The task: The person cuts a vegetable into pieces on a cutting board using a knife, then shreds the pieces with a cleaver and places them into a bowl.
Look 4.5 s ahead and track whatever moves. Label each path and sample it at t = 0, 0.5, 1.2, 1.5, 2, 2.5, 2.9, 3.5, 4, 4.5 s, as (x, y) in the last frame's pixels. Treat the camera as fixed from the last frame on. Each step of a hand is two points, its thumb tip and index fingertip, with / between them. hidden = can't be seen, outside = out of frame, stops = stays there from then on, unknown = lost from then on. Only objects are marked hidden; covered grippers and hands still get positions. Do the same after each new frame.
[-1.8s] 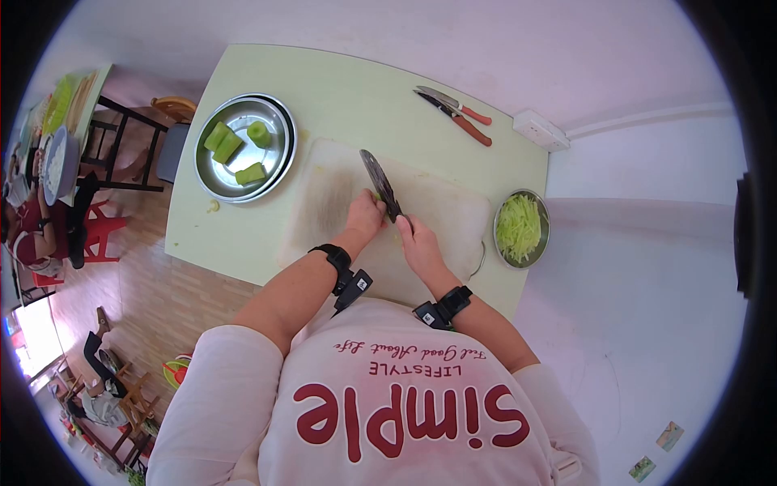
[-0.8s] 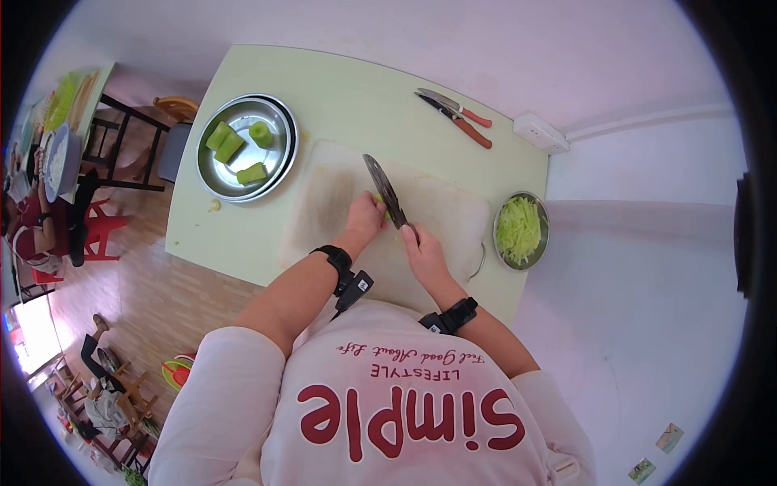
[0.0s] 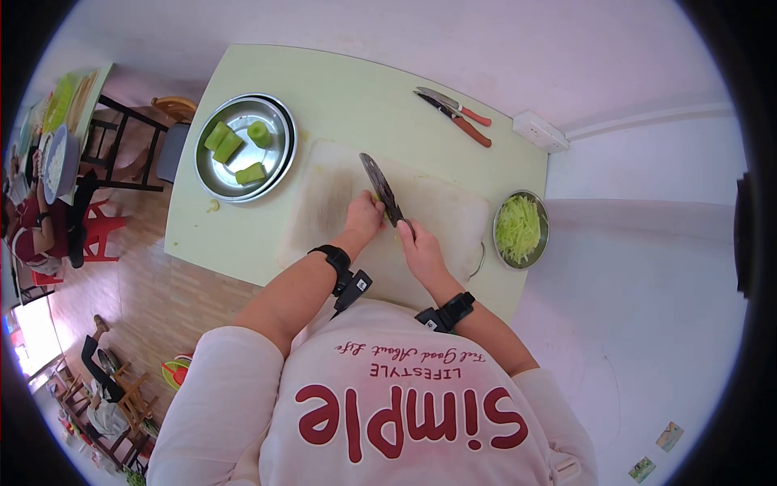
large kitchen knife with dark patterned blade: (384, 192) (382, 189) (399, 183) (411, 197) (390, 226) (405, 249) (460, 232) (469, 239) (471, 240) (431, 222)
left hand: (378, 203)/(374, 207) (377, 202)/(374, 206) (378, 201)/(375, 203) (364, 198)/(363, 198) (379, 216)/(383, 207) (399, 206)/(405, 202) (380, 192)/(381, 188) (393, 199)/(393, 199) (390, 198)/(395, 200) (382, 217)/(385, 189)
right hand: (401, 224)/(401, 228) (396, 217)/(397, 222) (415, 219)/(407, 222) (422, 235)/(426, 223) (398, 264)/(411, 244) (426, 279)/(433, 262) (458, 263)/(464, 256) (465, 272)/(466, 268) (467, 273)/(467, 268) (438, 256)/(442, 245)

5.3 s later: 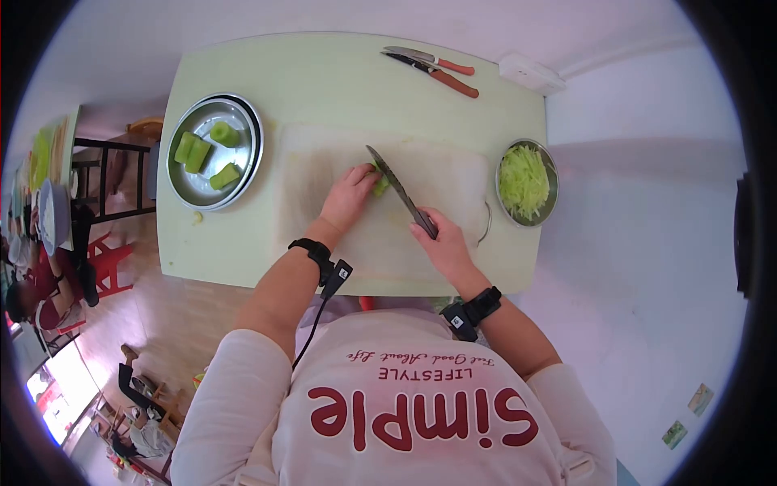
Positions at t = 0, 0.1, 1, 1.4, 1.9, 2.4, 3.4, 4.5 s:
large kitchen knife with dark patterned blade: (402, 192) (402, 191) (380, 186) (379, 185) (382, 185) (384, 184) (404, 172) (391, 181)
right hand: (413, 227)/(418, 212) (414, 225)/(418, 212) (395, 227)/(403, 209) (392, 224)/(401, 208) unknown

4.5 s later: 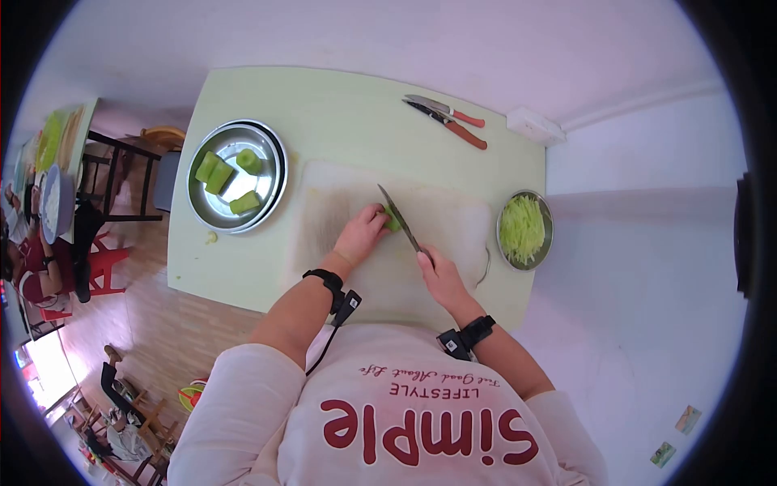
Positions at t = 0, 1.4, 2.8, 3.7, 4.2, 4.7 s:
right hand: (420, 255)/(419, 247) (418, 260)/(419, 248) (417, 271)/(420, 258) stops

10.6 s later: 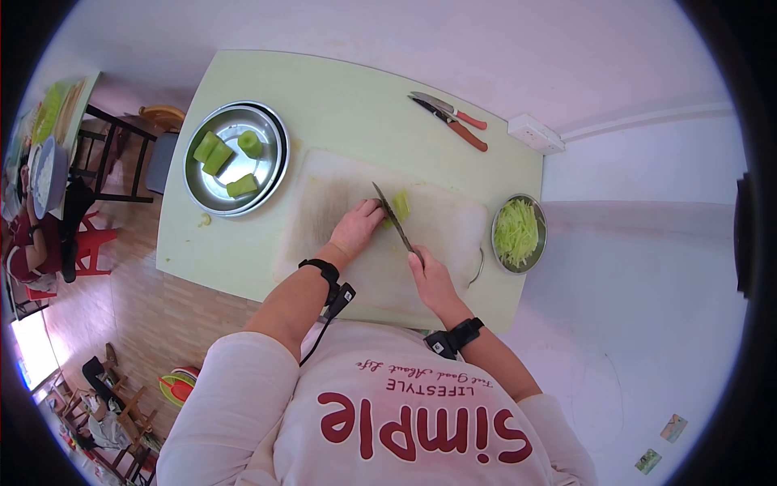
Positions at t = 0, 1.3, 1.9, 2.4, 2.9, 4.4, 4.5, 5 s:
large kitchen knife with dark patterned blade: (397, 224) (394, 222) (391, 220) (396, 214) (391, 219) (388, 215) (387, 212) (393, 208)

